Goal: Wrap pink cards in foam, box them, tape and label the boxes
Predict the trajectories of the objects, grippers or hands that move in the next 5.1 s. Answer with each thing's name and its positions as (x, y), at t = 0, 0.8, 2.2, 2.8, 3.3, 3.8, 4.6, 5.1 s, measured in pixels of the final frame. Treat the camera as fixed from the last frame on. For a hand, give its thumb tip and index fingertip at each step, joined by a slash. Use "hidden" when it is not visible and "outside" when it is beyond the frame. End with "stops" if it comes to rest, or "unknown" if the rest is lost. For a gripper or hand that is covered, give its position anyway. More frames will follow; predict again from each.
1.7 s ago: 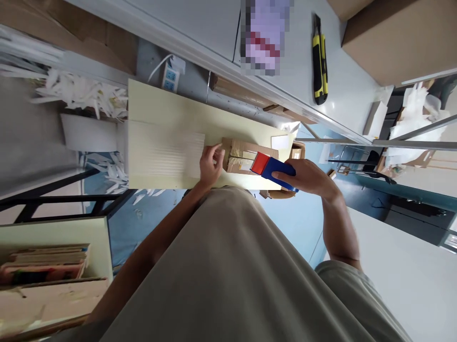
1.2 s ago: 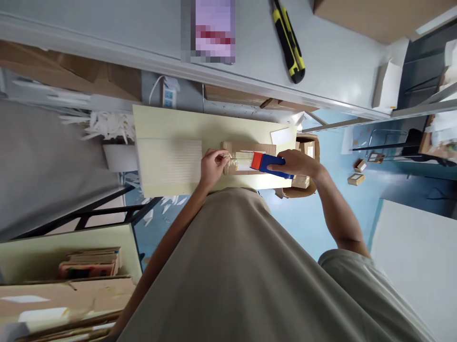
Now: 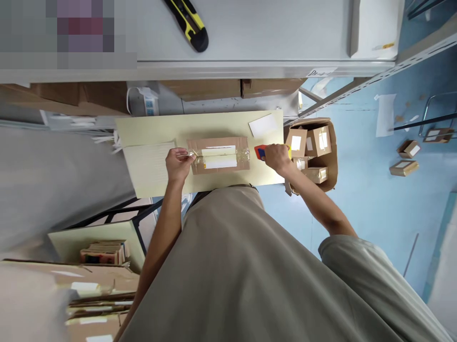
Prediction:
orange and blue tape dispenser: (270, 152) outside (256, 4) stops
small taped cardboard box: (218, 155) (218, 155) (217, 155) (197, 146) stops
left hand: (194, 156)/(184, 151) (257, 70)/(260, 18) (187, 155)/(192, 156) (174, 171)/(173, 163) (251, 142)/(248, 130) (256, 137)/(255, 123) (258, 134)/(256, 122) unknown
right hand: (263, 157)/(269, 156) (257, 14)/outside (240, 152)/(246, 150) (236, 161)/(234, 154) (271, 125)/(275, 124) (270, 130)/(271, 127) (274, 127)/(272, 129) (275, 124)/(270, 130)

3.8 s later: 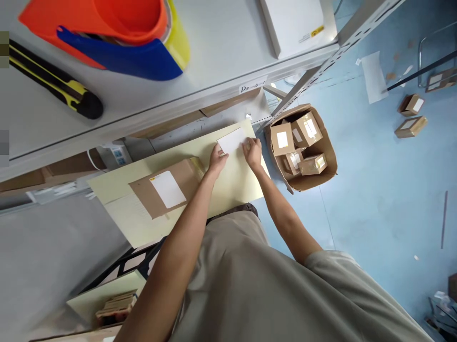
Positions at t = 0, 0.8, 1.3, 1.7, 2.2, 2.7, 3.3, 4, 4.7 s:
white shipping label: (232, 141) (233, 139) (234, 140) (235, 140) (248, 131) (258, 128) (231, 165) (78, 235) outside
right hand: (243, 143)/(245, 138) (246, 138)/(246, 140) (246, 136)/(245, 142) (240, 145)/(243, 132) (251, 127)/(254, 124) (266, 126)/(265, 128) (245, 158)/(245, 157) (106, 211)/(135, 203) (31, 259)/(25, 265)

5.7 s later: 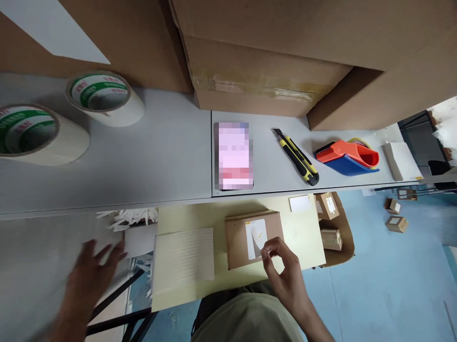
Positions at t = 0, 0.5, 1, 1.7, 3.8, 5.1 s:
white shipping label: (258, 237) (251, 240) (249, 248) (256, 263) (258, 229) hidden
left hand: (158, 233)/(162, 230) (244, 254)/(240, 258) (236, 265)/(229, 266) (242, 278)/(235, 274) (267, 250)/(265, 255) (268, 255)/(266, 259)
right hand: (266, 251)/(263, 258) (249, 264)/(242, 267) (264, 270)/(260, 271) (279, 264)/(280, 266) (258, 215)/(265, 212) unknown

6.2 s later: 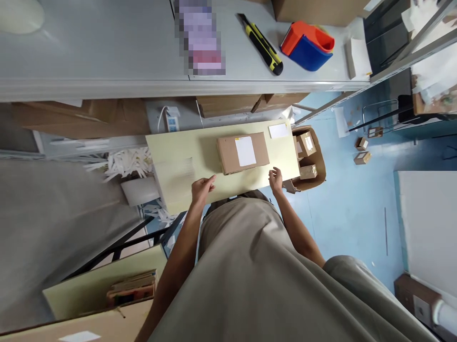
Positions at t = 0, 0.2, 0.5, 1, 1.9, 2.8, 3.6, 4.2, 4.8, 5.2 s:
small taped cardboard box: (243, 152) (243, 152) (258, 166) (278, 178) (350, 147) hidden hidden hidden hidden hidden
white shipping label: (245, 151) (245, 151) (255, 150) (296, 149) (351, 146) hidden hidden hidden hidden hidden
flattened cardboard carton: (82, 332) (82, 332) (82, 332) (82, 332) (82, 332) (82, 332) (102, 328) outside outside outside
left hand: (217, 175)/(214, 179) (232, 178)/(226, 171) (241, 175)/(235, 169) (263, 178)/(259, 178) (325, 173)/(323, 171) (229, 255)/(223, 246) (167, 331)/(161, 337) outside outside outside
right hand: (271, 168)/(271, 167) (263, 169)/(267, 162) (282, 168)/(283, 159) (299, 177)/(295, 176) (339, 175)/(330, 175) (249, 226)/(243, 218) (146, 301)/(155, 288) (131, 299)/(137, 291) (110, 323)/(119, 302) (125, 306)/(135, 286)

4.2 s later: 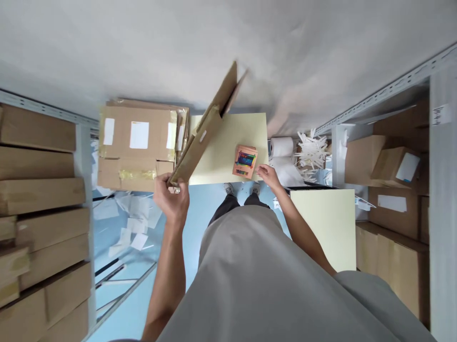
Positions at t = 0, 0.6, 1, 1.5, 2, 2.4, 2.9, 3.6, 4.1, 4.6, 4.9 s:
flattened cardboard carton: (207, 128) (219, 110) (218, 104) stops
pink picture card: (245, 161) (245, 161) (245, 161) (245, 162) (245, 163) (272, 189) (301, 244) (363, 268) (371, 277) (368, 285) (371, 280)
left hand: (180, 181)/(173, 178) (143, 103)/(139, 100) (161, 79)/(155, 72) (216, 142)/(215, 142) (234, 171)/(235, 165) (262, 191)/(260, 187) (301, 238)/(301, 240) (359, 271)/(344, 256) (360, 281)/(351, 270) (364, 281)/(351, 267) (361, 285)/(354, 273)
right hand: (256, 169)/(255, 169) (256, 162)/(258, 162) (260, 170)/(263, 171) (250, 171)/(256, 172) (251, 170)/(254, 173) (274, 200)/(275, 201) (303, 250)/(307, 241) (361, 281)/(351, 269) (365, 282)/(357, 268) (376, 300)/(357, 278) (365, 285)/(357, 271)

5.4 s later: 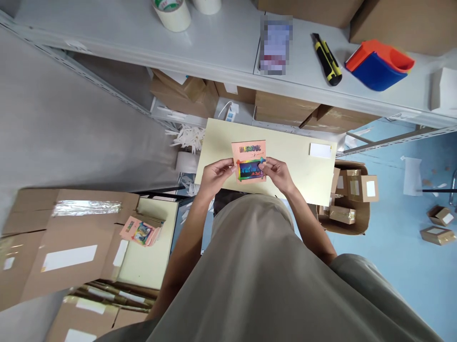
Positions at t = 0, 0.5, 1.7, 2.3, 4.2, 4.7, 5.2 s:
pink picture card: (249, 161) (249, 166) (231, 165) (221, 143) stops
white foam sheet: (210, 162) (210, 162) (210, 162) (210, 162) (207, 162) (178, 160) (139, 139)
left hand: (237, 167)/(236, 161) (233, 167)/(228, 167) (224, 170)/(222, 167) (209, 161)/(211, 153) (209, 175)/(208, 175) unknown
right hand: (260, 165)/(256, 164) (261, 164)/(258, 168) (238, 170)/(237, 167) (228, 148)/(228, 145) (211, 171)/(212, 170) (183, 163)/(178, 154) (140, 129)/(145, 114)

